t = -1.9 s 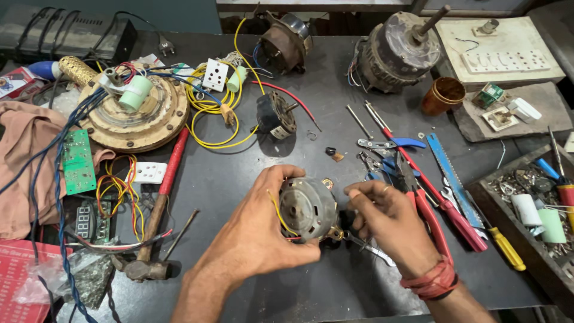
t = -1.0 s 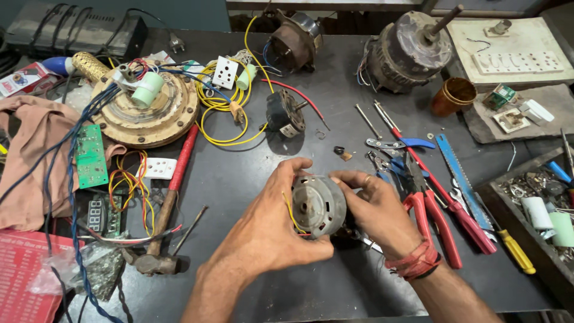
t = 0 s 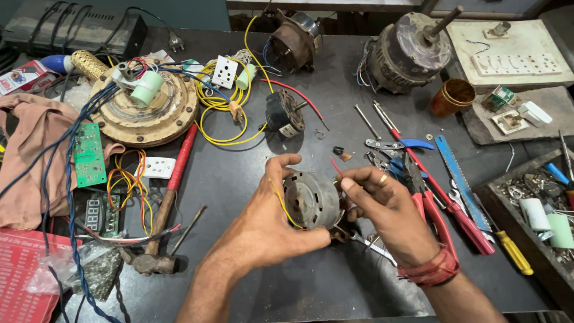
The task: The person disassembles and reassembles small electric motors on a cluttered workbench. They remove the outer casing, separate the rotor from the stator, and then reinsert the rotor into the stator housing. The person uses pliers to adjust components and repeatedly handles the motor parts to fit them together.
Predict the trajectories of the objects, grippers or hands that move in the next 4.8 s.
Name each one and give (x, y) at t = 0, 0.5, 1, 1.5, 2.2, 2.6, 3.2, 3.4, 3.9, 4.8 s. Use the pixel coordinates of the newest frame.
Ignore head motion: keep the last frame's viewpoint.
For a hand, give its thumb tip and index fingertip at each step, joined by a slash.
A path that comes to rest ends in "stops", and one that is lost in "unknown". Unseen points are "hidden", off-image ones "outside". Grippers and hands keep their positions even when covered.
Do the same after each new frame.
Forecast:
grey motor stator housing with wires: (312, 201) (313, 201) (317, 203) (316, 203) (317, 205) (321, 209) (324, 212) (324, 211) stops
left hand: (322, 234)/(292, 159) (324, 235)/(294, 159) (323, 243)/(299, 155) (322, 240)/(296, 151) (325, 243)/(300, 151) (328, 247)/(305, 153) (331, 247)/(310, 157) (333, 246)/(307, 154) (307, 245)/(294, 183) (305, 240)/(301, 226)
right hand: (349, 187)/(341, 183) (352, 191)/(342, 185) (348, 194)/(339, 187) (353, 191)/(345, 186) (342, 199)/(330, 192) (347, 192)/(341, 175) (343, 194)/(335, 189) (342, 192)/(337, 189) (338, 193)/(336, 192) (315, 245)/(329, 178)

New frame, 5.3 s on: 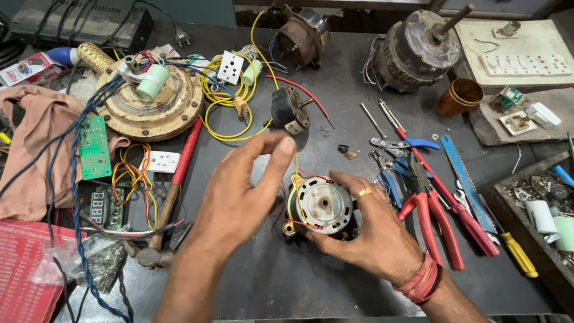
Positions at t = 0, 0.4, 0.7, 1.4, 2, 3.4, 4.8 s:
grey motor stator housing with wires: (323, 206) (326, 207) (326, 207) (324, 207) (342, 185) (329, 195) (318, 191)
left hand: (291, 151)/(283, 136) (314, 184)/(316, 141) (312, 176)/(309, 135) (301, 169)/(281, 197) (281, 147)/(309, 163) (282, 156)/(288, 158) (260, 151)/(296, 151)
right hand: (318, 239)/(336, 175) (316, 237)/(333, 173) (314, 237)/(331, 173) (312, 242)/(333, 174) (335, 219)/(358, 154) (325, 245)/(343, 154) (379, 187)/(351, 152)

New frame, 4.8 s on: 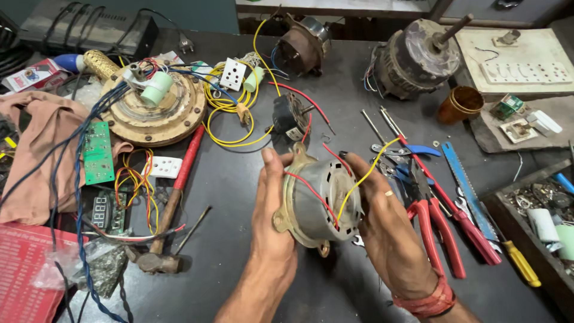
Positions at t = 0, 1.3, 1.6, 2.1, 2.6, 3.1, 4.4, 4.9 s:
grey motor stator housing with wires: (319, 199) (345, 177) (343, 177) (349, 178) (344, 187) (344, 188) (354, 180) (350, 176)
left hand: (262, 159)/(297, 159) (332, 193)/(305, 158) (331, 195)/(302, 168) (340, 191)/(306, 163) (343, 201)/(304, 173) (339, 206)/(307, 172) (339, 222)/(360, 196) (308, 172)/(307, 163)
right hand: (379, 195)/(351, 160) (367, 185)/(365, 173) (364, 183)/(362, 172) (362, 184)/(360, 162) (372, 181)/(372, 170) (357, 210)/(332, 186) (382, 176)/(355, 173) (383, 180)/(360, 161)

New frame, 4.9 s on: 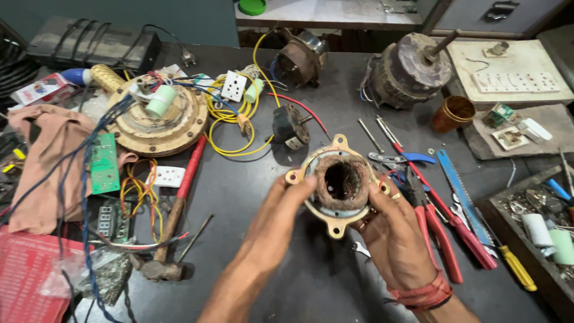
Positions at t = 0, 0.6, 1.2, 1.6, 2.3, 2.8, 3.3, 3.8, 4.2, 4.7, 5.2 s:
grey motor stator housing with wires: (338, 187) (323, 205) (323, 213) (317, 213) (320, 222) stops
black motor end cover with rotor and shaft: (291, 127) (291, 127) (291, 127) (291, 127) (296, 124) (286, 118) (312, 176) (317, 182) (314, 182) (324, 180) (351, 185)
left hand: (305, 181)/(304, 172) (290, 186)/(302, 198) (298, 185)/(300, 204) (292, 186)/(282, 206) (302, 154)/(300, 101) (293, 106)/(284, 100) (302, 170)/(310, 169) (315, 175)/(324, 177) (304, 169)/(319, 173) (322, 176)/(334, 169) (340, 185)/(349, 176)
right hand: (378, 188)/(355, 169) (361, 204)/(336, 195) (360, 211)/(341, 204) (348, 211)/(335, 206) (348, 202)/(382, 180) (353, 198)/(390, 179) (327, 226)/(353, 176) (325, 221)/(343, 178) (359, 205)/(348, 199) (328, 222)/(349, 174) (358, 216)/(361, 199)

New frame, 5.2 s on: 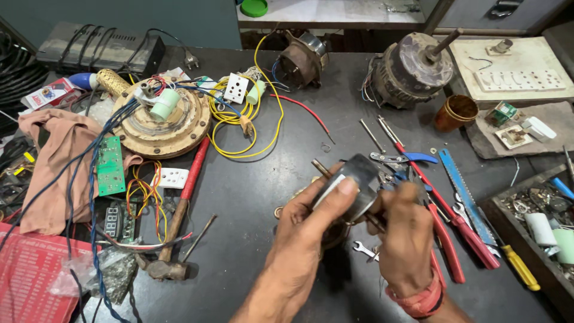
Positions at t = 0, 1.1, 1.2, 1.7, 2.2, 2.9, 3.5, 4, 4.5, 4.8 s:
black motor end cover with rotor and shaft: (352, 188) (312, 179) (312, 179) (307, 176) (308, 179) (310, 180) (309, 181) (309, 181) (317, 188) (319, 190)
small brown grease jar: (456, 113) (456, 113) (456, 113) (465, 108) (463, 161) (458, 170) (459, 170) (460, 170) (450, 170) (450, 170)
left hand: (341, 188)/(351, 179) (298, 168)/(315, 173) (299, 169)/(315, 175) (299, 166)/(312, 173) (299, 167)/(312, 175) (303, 168)/(311, 175) (303, 168)/(311, 176) (299, 167)/(314, 175) (302, 169)/(322, 175) (311, 172)/(328, 178)
right hand: (360, 218)/(363, 201) (417, 163)/(439, 142) (433, 145)/(457, 127) (444, 110)/(486, 86) (453, 178)/(470, 155) (452, 193)/(453, 173) (449, 185)/(467, 176) (445, 185)/(468, 164) (324, 229)/(334, 181) (314, 228)/(329, 183)

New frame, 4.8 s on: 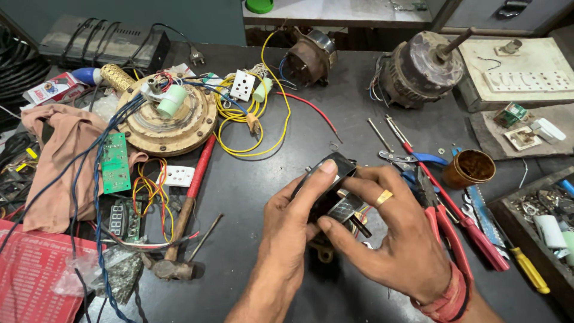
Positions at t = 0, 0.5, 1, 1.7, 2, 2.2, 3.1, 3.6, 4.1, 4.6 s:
left hand: (324, 170)/(339, 176) (324, 169)/(340, 178) (325, 170)/(338, 178) (323, 172)/(340, 176) (325, 172)/(337, 176) (325, 172)/(337, 176) (323, 172)/(337, 167) (324, 173)/(338, 170) (321, 170)/(338, 172) (319, 170)/(333, 166)
right hand: (326, 227)/(342, 181) (317, 233)/(341, 187) (320, 225)/(333, 183) (328, 215)/(326, 196) (326, 220)/(335, 192) (326, 220)/(330, 197) (333, 210)/(327, 179) (325, 213)/(335, 188) (324, 217)/(340, 179) (325, 221)/(358, 170)

